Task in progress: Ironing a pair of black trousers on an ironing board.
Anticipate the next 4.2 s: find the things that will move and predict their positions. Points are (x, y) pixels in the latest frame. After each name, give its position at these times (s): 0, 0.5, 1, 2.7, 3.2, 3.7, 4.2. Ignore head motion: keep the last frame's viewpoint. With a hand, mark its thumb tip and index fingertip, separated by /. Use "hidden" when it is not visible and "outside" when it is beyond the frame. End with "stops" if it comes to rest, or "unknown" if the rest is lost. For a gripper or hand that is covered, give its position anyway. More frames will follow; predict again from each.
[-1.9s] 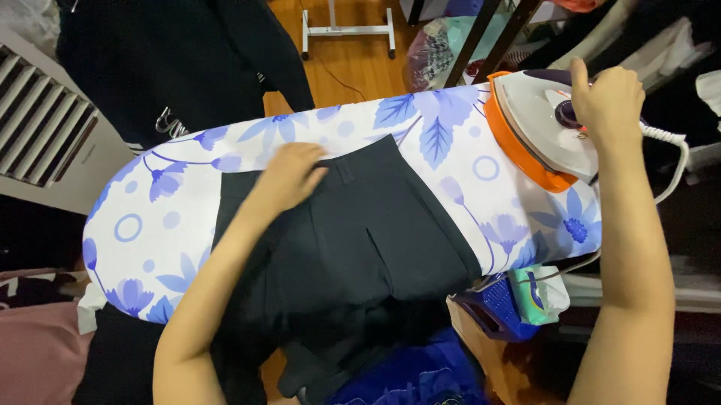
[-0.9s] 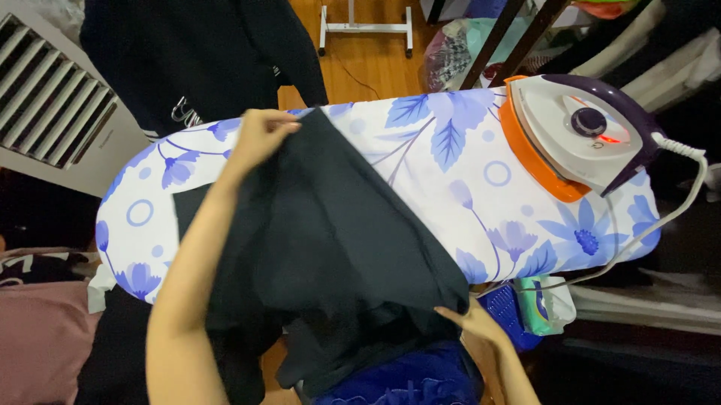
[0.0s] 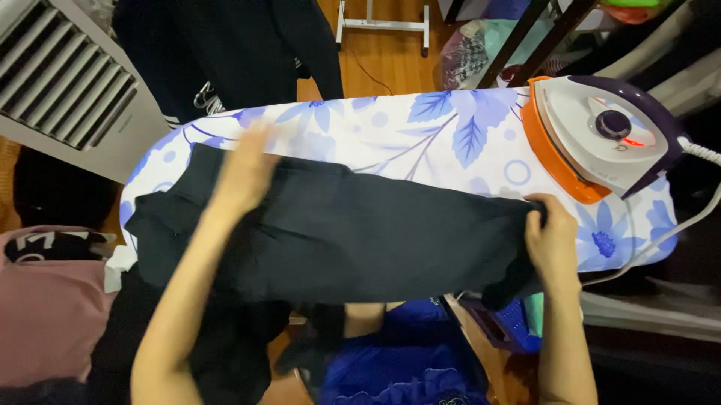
black trousers: (327, 239) (357, 264) (433, 298) (296, 222) (304, 206) (301, 203) (313, 201)
left hand: (270, 155)/(267, 134) (299, 196)/(282, 195) (373, 327)/(375, 306) (35, 130)/(15, 120) (256, 190)/(242, 156) (345, 241)/(345, 195) (385, 231)/(382, 186)
right hand: (539, 215)/(534, 198) (565, 225)/(573, 205) (583, 234)/(590, 211) (463, 152)/(478, 142) (455, 164)/(471, 125) (439, 215)/(448, 172) (477, 206)/(491, 161)

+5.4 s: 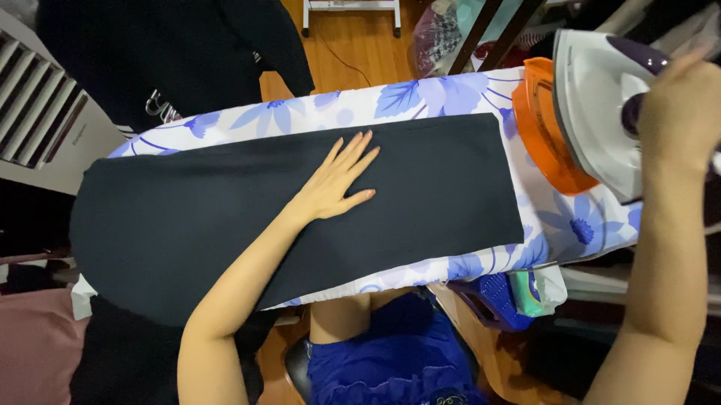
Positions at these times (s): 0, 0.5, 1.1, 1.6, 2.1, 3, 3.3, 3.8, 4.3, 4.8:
white and purple steam iron: (625, 110) (447, 216) (432, 216) (424, 206) (420, 139) (555, 127) (454, 220) (469, 215) (454, 139) (431, 151)
left hand: (373, 192)/(377, 150) (289, 154)/(282, 121) (274, 144)/(254, 110) (272, 144)/(251, 111) (265, 140)/(251, 110) (269, 143)/(258, 113) (268, 141)/(258, 111) (266, 143)/(254, 113) stops
right hand: (696, 49)/(668, 89) (442, 195)/(457, 200) (424, 204)/(443, 205) (419, 200)/(435, 204) (416, 89)/(434, 110) (611, 115)/(616, 130) (448, 208)/(465, 214) (459, 215)/(479, 215) (467, 85)/(479, 111) (433, 104)/(446, 131)

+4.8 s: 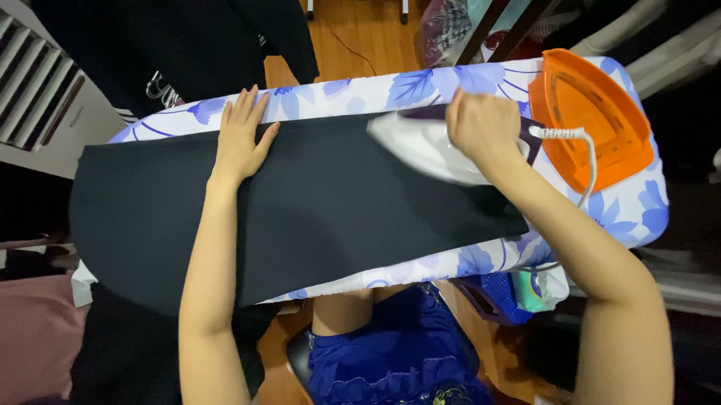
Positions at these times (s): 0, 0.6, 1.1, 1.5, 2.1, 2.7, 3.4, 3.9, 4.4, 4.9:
white and purple steam iron: (451, 143) (419, 141) (406, 187) (377, 149) (348, 135) (389, 212) (405, 111) (432, 205) (418, 177) (407, 187)
left hand: (280, 125)/(269, 95) (277, 125)/(267, 94) (268, 128)/(263, 101) (225, 135)/(215, 131) (222, 135)/(210, 132) (221, 132)/(211, 130) (216, 131)/(208, 130) stops
right hand: (457, 95)/(467, 123) (419, 100)/(432, 123) (398, 181)/(415, 181) (371, 106)/(396, 125) (335, 85)/(357, 104) (383, 224)/(401, 217) (404, 51)/(421, 75) (426, 214)/(441, 213) (420, 137)/(439, 162) (404, 167)/(417, 173)

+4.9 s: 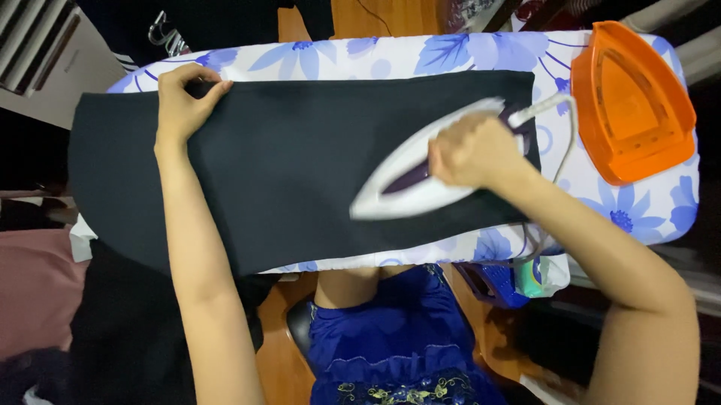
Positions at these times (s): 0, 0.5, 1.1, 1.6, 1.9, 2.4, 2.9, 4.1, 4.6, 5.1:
white and purple steam iron: (437, 163) (449, 88) (399, 66) (383, 79) (364, 60) (343, 65) (328, 83) (446, 104) (454, 176) (426, 214)
left hand: (229, 82)/(221, 79) (227, 84)/(220, 82) (229, 84)/(221, 83) (225, 85)/(217, 85) (224, 84)/(216, 85) (208, 89)/(189, 87) (190, 83)/(179, 91) (190, 80)/(178, 88) stops
right hand: (436, 141)/(449, 149) (461, 34)/(474, 57) outside/(413, 25) (369, 28)/(394, 44) outside/(372, 16) outside/(348, 20) (302, 28)/(328, 49) (460, 47)/(476, 76) (454, 170)/(468, 175) (420, 224)/(433, 222)

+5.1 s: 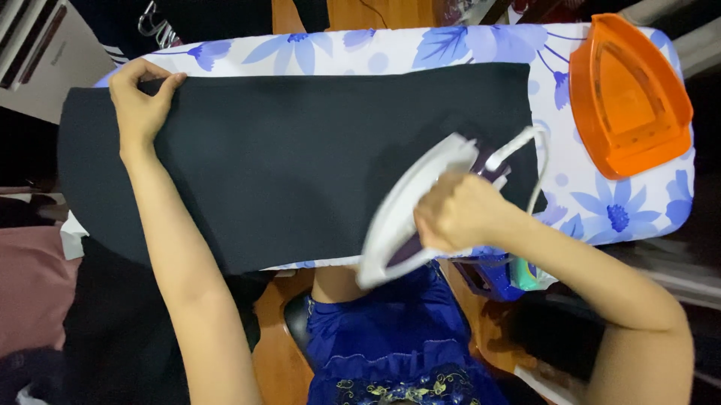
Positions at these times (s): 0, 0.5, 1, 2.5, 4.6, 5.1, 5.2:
black trousers: (284, 169) (284, 169) (284, 169) (298, 165) (294, 174) (297, 159) (296, 155)
white and purple steam iron: (428, 208) (479, 75) (492, 201) (659, 95) stops
left hand: (181, 74)/(170, 80) (183, 75)/(172, 82) (186, 72)/(172, 78) (172, 91)/(161, 77) (223, 23)/(214, 17) (220, 17)/outside (228, 38)/outside
right hand: (422, 218)/(435, 216) (500, 11)/(509, 36) (498, 201)/(514, 207) (510, 66)/(517, 51) unknown

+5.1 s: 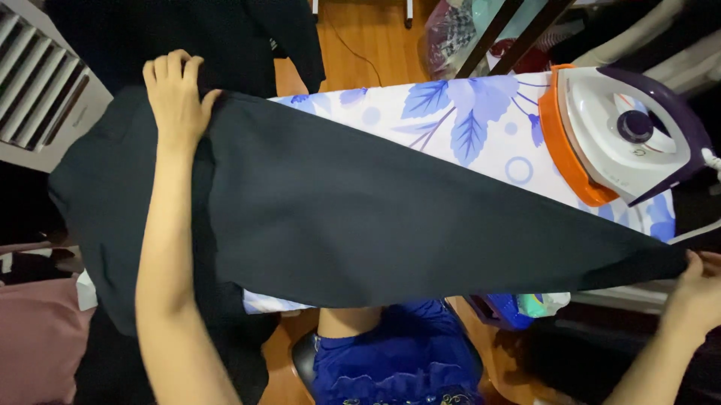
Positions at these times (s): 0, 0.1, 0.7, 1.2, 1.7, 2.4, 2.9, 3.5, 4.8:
black trousers: (293, 214) (292, 211) (275, 219) (286, 218) (309, 209) (313, 214) stops
white and purple steam iron: (631, 133) (631, 133) (631, 133) (631, 133) (631, 133) (631, 133) (620, 140) (468, 233) (448, 163)
left hand: (220, 92)/(201, 64) (227, 111)/(205, 80) (226, 131)/(222, 102) (178, 101)/(156, 119) (78, 128)/(73, 132) (186, 152)/(160, 116) (182, 142)/(162, 115) (184, 144)/(166, 117) (175, 146)/(151, 124)
right hand: (696, 255)/(704, 256) (704, 254)/(714, 258) (616, 178)/(633, 163) (552, 259)/(559, 249) (506, 127)/(520, 125) (504, 300)/(484, 270) (664, 68)/(669, 102) (499, 225)/(502, 212) (462, 115)/(475, 134)

